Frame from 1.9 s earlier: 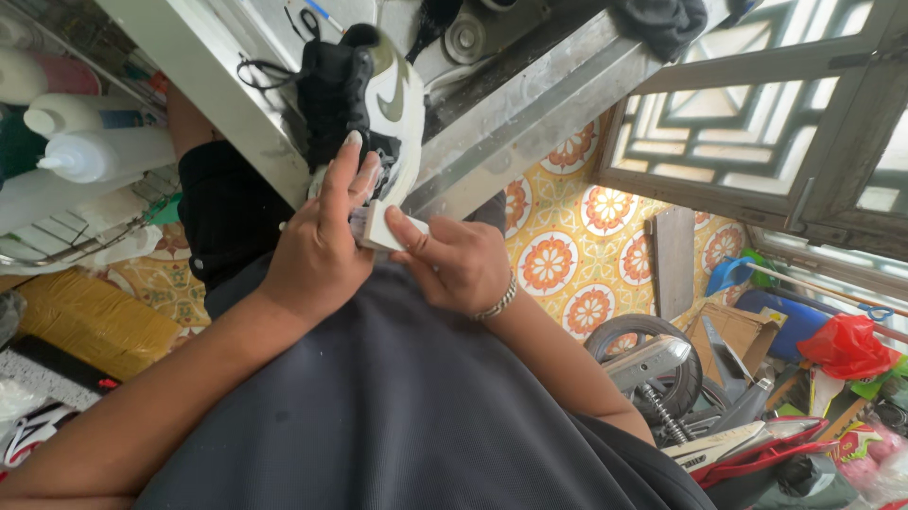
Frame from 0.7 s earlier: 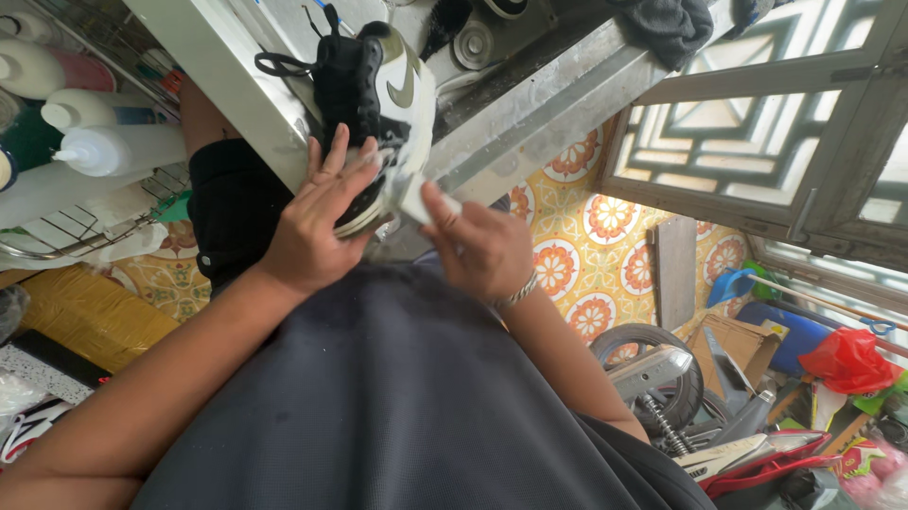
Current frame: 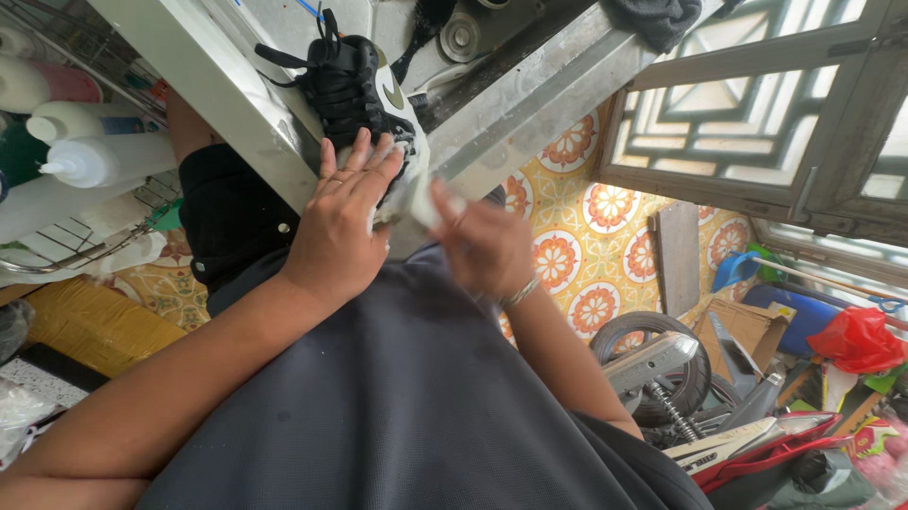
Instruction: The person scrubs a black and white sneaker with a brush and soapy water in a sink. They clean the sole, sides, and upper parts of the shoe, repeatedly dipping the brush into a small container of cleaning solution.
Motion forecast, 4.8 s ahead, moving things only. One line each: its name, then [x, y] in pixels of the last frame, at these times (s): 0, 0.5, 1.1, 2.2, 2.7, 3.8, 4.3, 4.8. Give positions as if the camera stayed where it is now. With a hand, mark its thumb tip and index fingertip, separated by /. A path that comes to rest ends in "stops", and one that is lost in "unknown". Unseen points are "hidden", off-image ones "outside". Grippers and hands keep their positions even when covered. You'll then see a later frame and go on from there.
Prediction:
black, white and olive sneaker: [366, 120] [363, 123] [354, 135] [363, 164] [365, 160] [303, 166] [373, 105] [376, 97]
white square-headed scrub brush: [426, 204] [398, 235] [387, 223] [457, 166] [437, 175] [489, 147] [483, 207] [462, 218]
left hand: [388, 222]/[396, 151] [390, 219]/[394, 156] [342, 241]/[339, 181] [341, 225]/[337, 174] [336, 228]/[342, 174] [415, 167]/[425, 94] [495, 205]/[528, 104] [495, 215]/[517, 111]
right hand: [430, 235]/[426, 189] [425, 254]/[416, 212] [415, 245]/[401, 201] [458, 200]/[457, 150] [450, 205]/[450, 160] [491, 177]/[503, 140] [495, 217]/[506, 154] [475, 231]/[481, 180]

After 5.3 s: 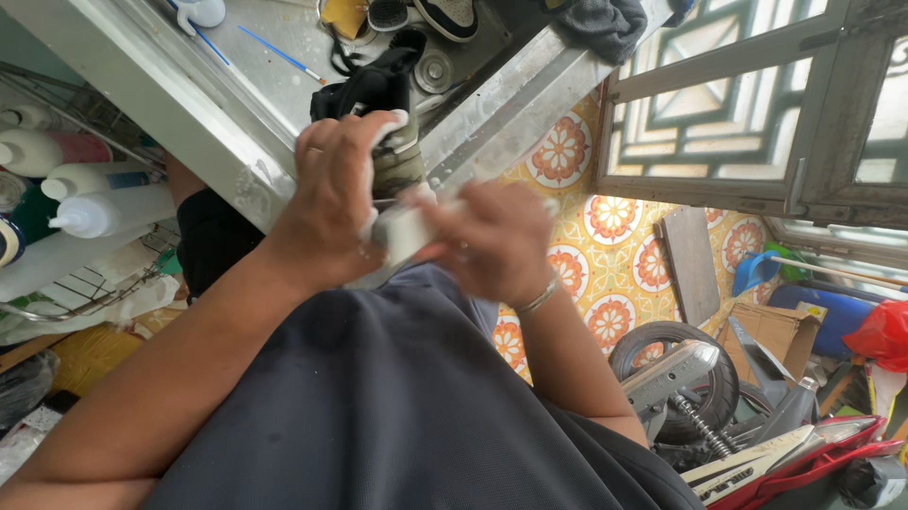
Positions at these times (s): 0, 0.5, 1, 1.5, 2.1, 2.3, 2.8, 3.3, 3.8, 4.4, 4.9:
black, white and olive sneaker: [372, 127] [323, 159] [291, 182] [289, 176] [279, 206] [281, 215] [284, 224] [284, 223] [285, 227] [263, 263] [271, 260]
white square-headed scrub brush: [407, 232] [407, 196] [354, 234] [326, 291] [327, 230] [328, 222] [355, 194] [357, 194] [370, 183] [371, 158] [366, 187]
left hand: [424, 223]/[390, 122] [372, 230]/[330, 147] [343, 238]/[262, 187] [340, 253]/[262, 193] [291, 292]/[234, 246] [295, 301]/[239, 241] [294, 311]/[247, 260] [288, 314]/[247, 259] [288, 309]/[247, 267] [253, 360]/[208, 284] [252, 360]/[216, 295]
right hand: [415, 257]/[409, 205] [400, 226]/[393, 168] [365, 255]/[346, 206] [350, 286]/[336, 240] [358, 232]/[331, 189] [363, 238]/[342, 192] [373, 220]/[357, 211] [374, 222]/[353, 178] [380, 206]/[364, 164] [381, 186]/[365, 142] [384, 205]/[366, 163]

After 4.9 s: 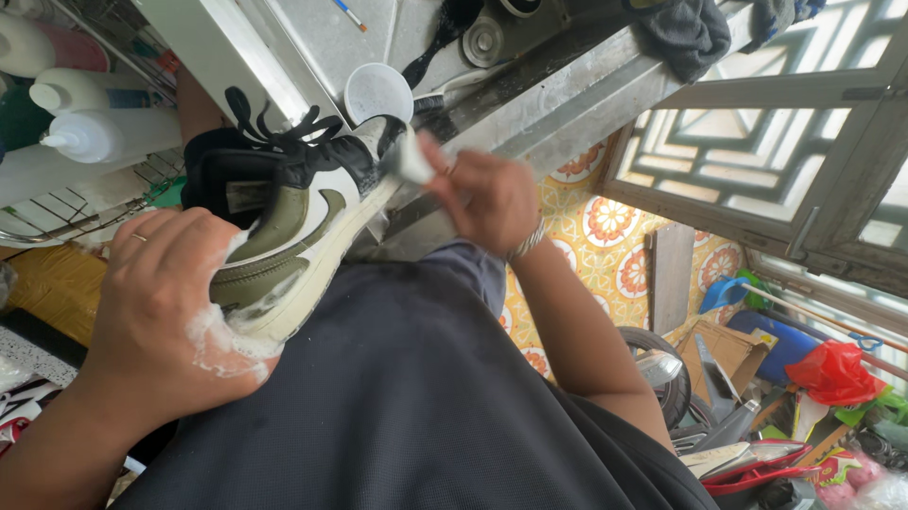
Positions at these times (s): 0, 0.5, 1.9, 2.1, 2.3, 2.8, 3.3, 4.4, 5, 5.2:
black, white and olive sneaker: [305, 220] [312, 216] [271, 210] [264, 198] [232, 114] [230, 69] [338, 120] [298, 78] [301, 69] [327, 53]
white square-headed scrub brush: [410, 159] [395, 194] [408, 142] [412, 130] [427, 41] [428, 45] [431, 50] [501, 160] [511, 148] [472, 173]
left hand: [266, 325]/[242, 248] [263, 328]/[243, 243] [218, 313]/[178, 208] [215, 308]/[176, 203] [183, 222]/[128, 134] [139, 130]/[119, 50] [281, 146]/[214, 55] [458, 155]/[470, 123] [443, 162]/[472, 121] [464, 157]/[474, 132]
right hand: [424, 181]/[418, 133] [421, 208]/[417, 159] [415, 181]/[412, 134] [430, 145]/[429, 101] [442, 79]/[444, 32] [394, 115]/[390, 111] [495, 78]/[425, 79] [503, 186]/[520, 122] [511, 174]/[525, 110] [494, 196]/[506, 141]

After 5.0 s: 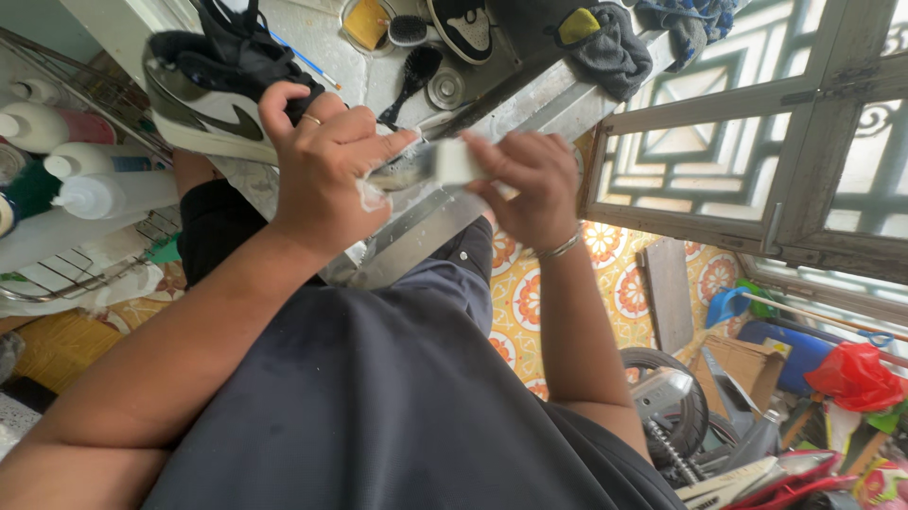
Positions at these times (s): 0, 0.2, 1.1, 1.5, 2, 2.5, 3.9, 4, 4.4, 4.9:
black, white and olive sneaker: [258, 113] [279, 98] [341, 122] [342, 138] [348, 142] [337, 140] [251, 144] [260, 134] [237, 94] [232, 93]
white square-headed scrub brush: [454, 162] [422, 187] [398, 213] [429, 180] [385, 221] [424, 142] hidden hidden hidden hidden
white oval brush with grey grip: [422, 121] [422, 121] [422, 121] [422, 121] [422, 121] [422, 121] [422, 121] [397, 117] [361, 81] [380, 101]
left hand: [395, 180]/[413, 141] [413, 173]/[417, 150] [405, 196]/[398, 149] [367, 216]/[378, 167] [373, 223]/[378, 176] [373, 227]/[388, 203] [214, 171]/[212, 158] [214, 163]/[208, 150] [188, 133]/[209, 116] [195, 109]/[218, 93]
right hand: [460, 185]/[458, 127] [447, 206]/[445, 155] [416, 234]/[415, 185] [434, 202]/[437, 154] [406, 246]/[403, 203] [419, 184]/[391, 177] [419, 116]/[429, 114] [419, 122]/[428, 120] [402, 105]/[385, 91] [360, 170]/[362, 169]

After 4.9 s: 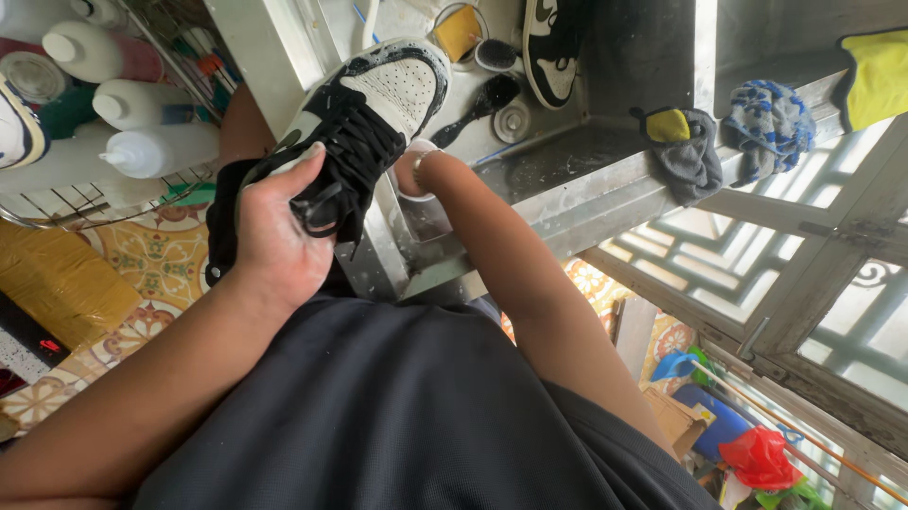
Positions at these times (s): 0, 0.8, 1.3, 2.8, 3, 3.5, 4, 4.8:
black, white and olive sneaker: [355, 139] [427, 281] [431, 282] [435, 273] [433, 273] [437, 272] [431, 274] [442, 286]
white oval brush with grey grip: [489, 174] [566, 315] [542, 332] [561, 327] [550, 341] [546, 345] [563, 360] [614, 313]
left hand: [313, 148]/[338, 131] [433, 284]/[443, 271] [435, 282]/[448, 272] [441, 295]/[438, 271] [440, 297]/[439, 273] [442, 293]/[442, 270] [438, 299]/[436, 274] [443, 299]/[450, 273]
right hand: [410, 182]/[412, 179] [531, 279]/[548, 269] [498, 300]/[513, 287] [522, 293]/[532, 280] [512, 305]/[519, 290] [507, 318]/[512, 299] [512, 321]/[516, 302] [556, 283]/[574, 266]

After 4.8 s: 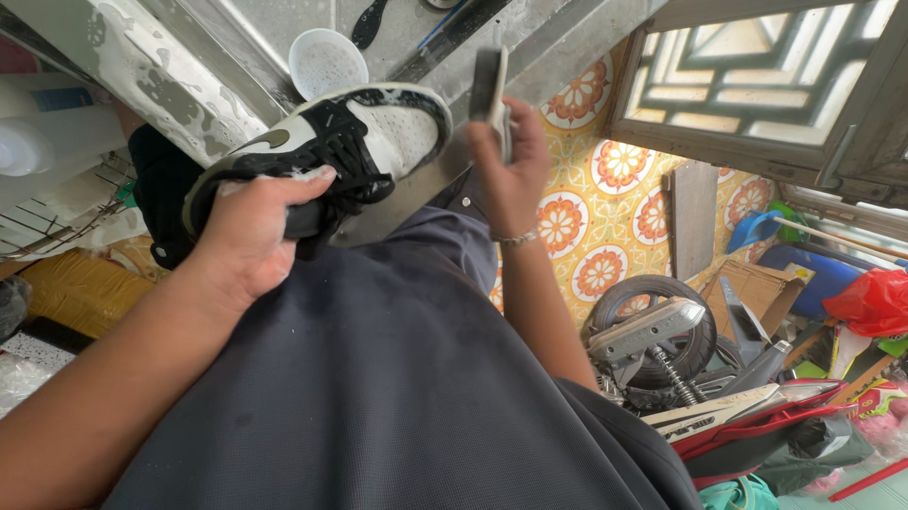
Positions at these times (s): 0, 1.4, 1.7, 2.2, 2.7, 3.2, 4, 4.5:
black, white and olive sneaker: [324, 159] [341, 127] [330, 127] [323, 127] [322, 122] [326, 121] [328, 121] [341, 120]
white oval brush with grey grip: [491, 96] [451, 98] [443, 168] [436, 148] [412, 142] [424, 157] [407, 170] [417, 165]
left hand: [325, 170]/[332, 143] [348, 156]/[365, 168] [347, 169]/[364, 178] [346, 177]/[369, 182] [355, 167]/[371, 172] [352, 174]/[370, 176] [355, 174]/[373, 176] [359, 162]/[367, 164]
right hand: [470, 121]/[490, 96] [409, 138]/[465, 92] [438, 188]/[461, 166] [440, 166]/[462, 149] [418, 163]/[432, 138] [418, 170]/[443, 148] [407, 186]/[425, 170] [416, 188]/[436, 176]

